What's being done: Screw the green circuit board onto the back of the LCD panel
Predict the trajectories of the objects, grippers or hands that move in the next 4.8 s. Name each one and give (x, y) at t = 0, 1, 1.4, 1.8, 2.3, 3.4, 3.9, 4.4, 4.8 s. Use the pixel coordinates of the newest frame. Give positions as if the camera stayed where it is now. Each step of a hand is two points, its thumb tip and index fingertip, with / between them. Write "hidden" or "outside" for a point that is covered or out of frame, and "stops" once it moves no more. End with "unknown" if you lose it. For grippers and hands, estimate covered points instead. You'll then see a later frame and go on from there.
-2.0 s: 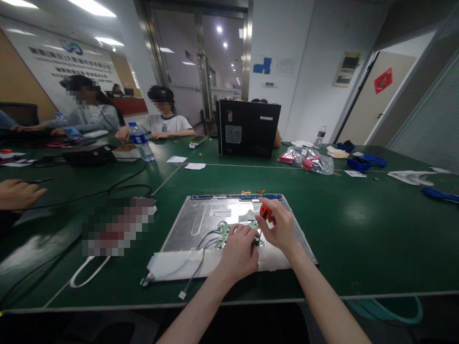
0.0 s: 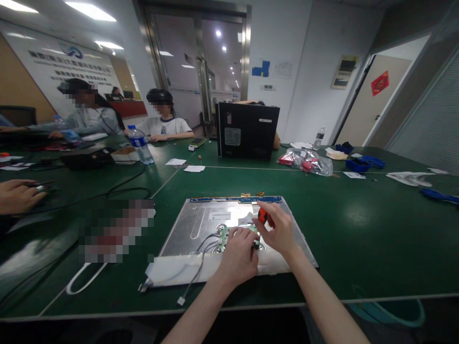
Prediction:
left hand: (252, 252)/(260, 243) (253, 253)/(261, 243) (252, 253)/(259, 246) (253, 253)/(260, 241) (260, 273)/(263, 266) (260, 277)/(262, 254) stops
right hand: (256, 219)/(256, 205) (254, 219)/(256, 207) (257, 217)/(257, 206) (252, 216)/(260, 214) (258, 216)/(264, 221) (257, 223)/(262, 213) (260, 222)/(253, 216) (264, 222)/(255, 215) (252, 216)/(257, 215)

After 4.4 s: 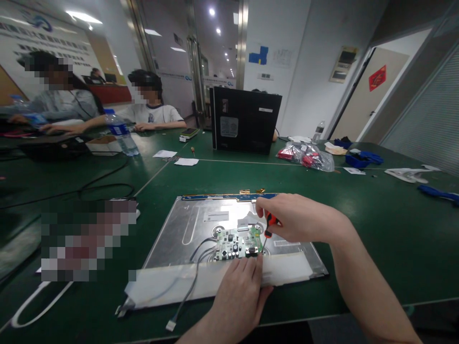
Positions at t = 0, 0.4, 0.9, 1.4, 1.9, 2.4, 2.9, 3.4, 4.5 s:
right hand: (271, 227)/(260, 218) (258, 220)/(263, 218) (255, 226)/(263, 216) (269, 227)/(259, 219) (263, 220)/(265, 217) (260, 237)/(261, 216) (269, 227)/(262, 220) (258, 220)/(266, 218) (274, 229)/(262, 221)

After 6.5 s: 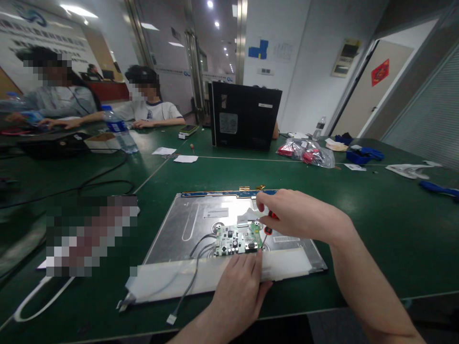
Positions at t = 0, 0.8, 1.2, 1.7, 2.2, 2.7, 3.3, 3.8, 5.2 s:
right hand: (262, 219)/(262, 214) (264, 217)/(261, 213) (256, 230)/(260, 213) (270, 223)/(261, 217) (257, 232)/(259, 217) (268, 219)/(260, 215) (264, 220)/(258, 214) (256, 216)/(261, 213) (253, 216)/(264, 214)

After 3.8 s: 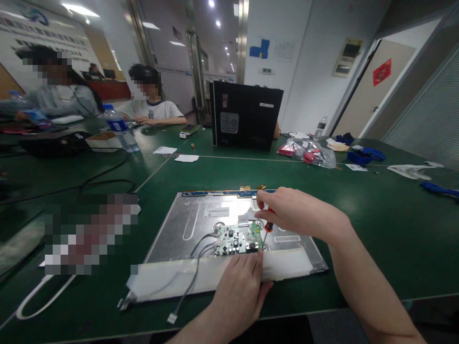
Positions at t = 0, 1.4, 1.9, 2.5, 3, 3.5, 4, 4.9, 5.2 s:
orange and black screwdriver: (269, 225) (271, 225) (271, 222) (270, 224) (268, 223) (269, 216) (272, 215) stops
right hand: (257, 215)/(262, 213) (254, 216)/(266, 214) (266, 229)/(259, 216) (269, 223)/(259, 215) (270, 224)/(259, 216) (260, 215)/(259, 203) (264, 208)/(265, 197) (262, 211)/(267, 199) (266, 209)/(267, 198)

